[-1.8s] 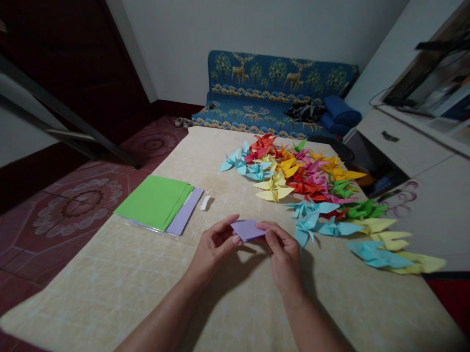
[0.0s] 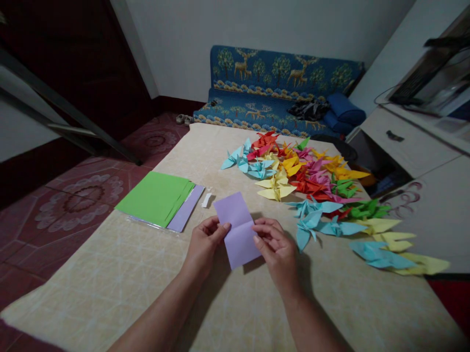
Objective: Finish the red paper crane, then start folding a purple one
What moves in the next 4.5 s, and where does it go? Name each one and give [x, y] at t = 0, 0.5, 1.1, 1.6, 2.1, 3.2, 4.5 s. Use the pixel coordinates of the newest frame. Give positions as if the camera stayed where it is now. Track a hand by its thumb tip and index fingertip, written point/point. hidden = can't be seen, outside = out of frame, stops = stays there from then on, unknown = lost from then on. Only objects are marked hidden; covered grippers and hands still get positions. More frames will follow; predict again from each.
left hand: [233, 224]/[230, 219] [235, 224]/[220, 206] [238, 229]/[236, 221] [224, 235]/[234, 228] [232, 245]/[235, 247] [233, 241]/[232, 245] [232, 260]/[240, 248]
right hand: [256, 236]/[253, 230] [262, 234]/[255, 230] [273, 240]/[256, 224] [259, 246]/[248, 248] [253, 231]/[255, 234] [250, 225]/[251, 229] [272, 234]/[277, 239]

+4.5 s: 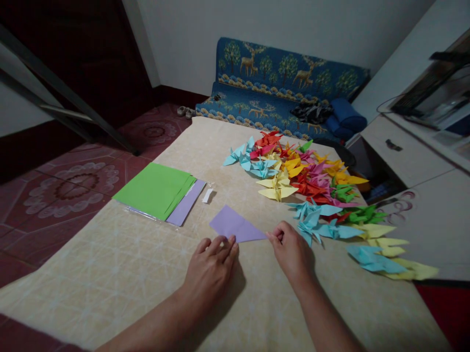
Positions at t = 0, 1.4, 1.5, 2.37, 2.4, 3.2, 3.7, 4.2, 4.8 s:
partly folded purple origami paper: [236, 226] [250, 235] [250, 235] [247, 233] [247, 234] [242, 227] stops
left hand: [231, 257]/[240, 245] [235, 237]/[241, 242] [236, 237]/[240, 242] [236, 251]/[245, 241] [235, 250]/[245, 243] [235, 242]/[239, 243] [237, 239]/[239, 239] [237, 241]/[245, 238] [237, 243]/[246, 236]
right hand: [271, 234]/[276, 239] [274, 235]/[266, 226] [276, 235]/[264, 230] [262, 250]/[251, 249] [260, 250]/[251, 249] [253, 226]/[249, 228] [250, 220]/[250, 222] stops

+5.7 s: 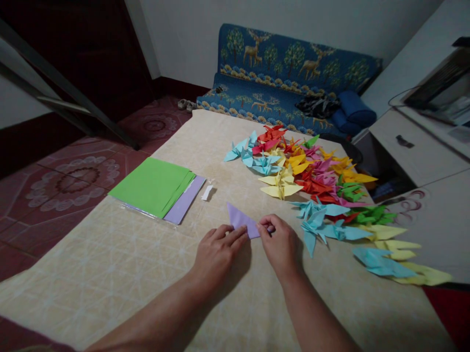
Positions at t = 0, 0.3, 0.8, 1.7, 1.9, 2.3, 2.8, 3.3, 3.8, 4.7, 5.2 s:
partly folded purple origami paper: [244, 223] [245, 223] [245, 223] [246, 224] [248, 225] [248, 225] [249, 221] [257, 201] [268, 210] [267, 249] [264, 247]
left hand: [239, 244]/[249, 235] [239, 245]/[249, 236] [239, 243]/[250, 233] [241, 245]/[251, 235] [246, 249]/[251, 235] [246, 245]/[250, 233] [249, 237]/[250, 230] [260, 209]/[259, 217] [270, 218]/[267, 224] [268, 225]/[250, 240] [267, 217]/[259, 242]
right hand: [261, 225]/[261, 226] [263, 224]/[261, 226] [257, 224]/[257, 221] [273, 233]/[275, 233] [280, 237]/[275, 231] [259, 230]/[263, 224] [262, 223]/[265, 231] [271, 216]/[273, 208] [272, 215]/[275, 221] [270, 219]/[268, 227] [296, 216]/[287, 230]

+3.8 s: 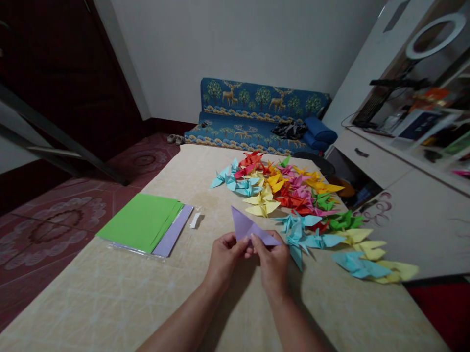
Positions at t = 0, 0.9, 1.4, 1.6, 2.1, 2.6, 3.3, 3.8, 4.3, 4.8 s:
partly folded purple origami paper: [250, 229] [253, 268] [249, 265] [239, 250] [246, 257] [246, 258] [239, 250] [248, 231] [239, 247] [250, 239]
left hand: [251, 236]/[251, 243] [251, 244]/[236, 262] [247, 235]/[244, 261] [236, 227]/[243, 252] [243, 231]/[249, 258] [244, 232]/[250, 256] unknown
right hand: [253, 234]/[258, 239] [252, 237]/[252, 245] [274, 230]/[269, 246] [266, 234]/[255, 239] [262, 238]/[253, 235] [261, 237]/[255, 235] [252, 241]/[249, 228] [257, 238]/[251, 232] [248, 242]/[249, 240] [256, 236]/[257, 235]

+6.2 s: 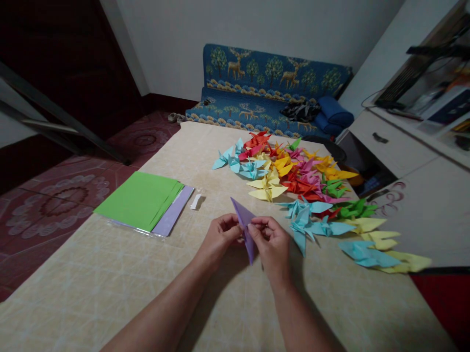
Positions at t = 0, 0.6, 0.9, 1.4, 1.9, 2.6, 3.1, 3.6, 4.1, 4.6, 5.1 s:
partly folded purple origami paper: [245, 226] [245, 221] [253, 224] [245, 235] [243, 232] [246, 220] [245, 220] [250, 232] [251, 230] [256, 232] [259, 231]
left hand: [250, 225]/[250, 225] [248, 228]/[251, 228] [247, 230]/[247, 224] [234, 228]/[239, 207] [229, 229]/[243, 222] [239, 214]/[244, 212] [248, 221]/[243, 227] [248, 221]/[245, 232] [259, 236]/[254, 233] [259, 238]/[249, 244] [256, 234]/[242, 250]
right hand: [250, 224]/[253, 222] [249, 226]/[249, 222] [260, 227]/[256, 222] [260, 228]/[252, 221] [261, 234]/[245, 225] [258, 222]/[254, 223] [256, 222]/[258, 215] [259, 221]/[261, 217] [262, 220]/[260, 225] [261, 219]/[263, 226] [267, 218]/[267, 222]

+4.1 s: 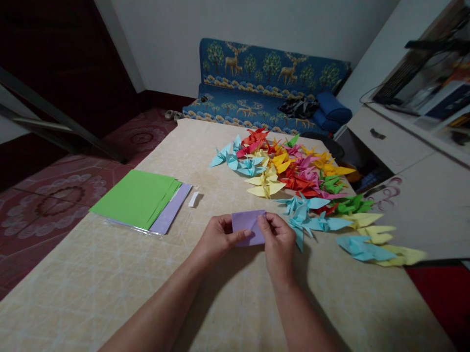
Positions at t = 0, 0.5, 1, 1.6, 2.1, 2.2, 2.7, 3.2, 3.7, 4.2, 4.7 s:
partly folded purple origami paper: [249, 227] [254, 228] [257, 227] [248, 206] [255, 211] [258, 212] [260, 209] [250, 204] [248, 206] [249, 210] [254, 225]
left hand: [256, 232]/[252, 229] [257, 234]/[247, 240] [253, 231]/[240, 246] [249, 221]/[245, 236] [254, 228]/[250, 246] [254, 229]/[250, 246] [257, 227]/[253, 243] [250, 220]/[244, 230] [247, 220]/[241, 231] [234, 211]/[231, 231] [245, 220]/[229, 237]
right hand: [260, 216]/[258, 221] [259, 216]/[261, 223] [265, 214]/[265, 219] [277, 211]/[264, 216] [257, 216]/[258, 239] [266, 213]/[267, 234] [255, 216]/[250, 220] [248, 220]/[244, 228] [248, 223]/[250, 238] [246, 226]/[252, 247] [246, 223]/[245, 221]

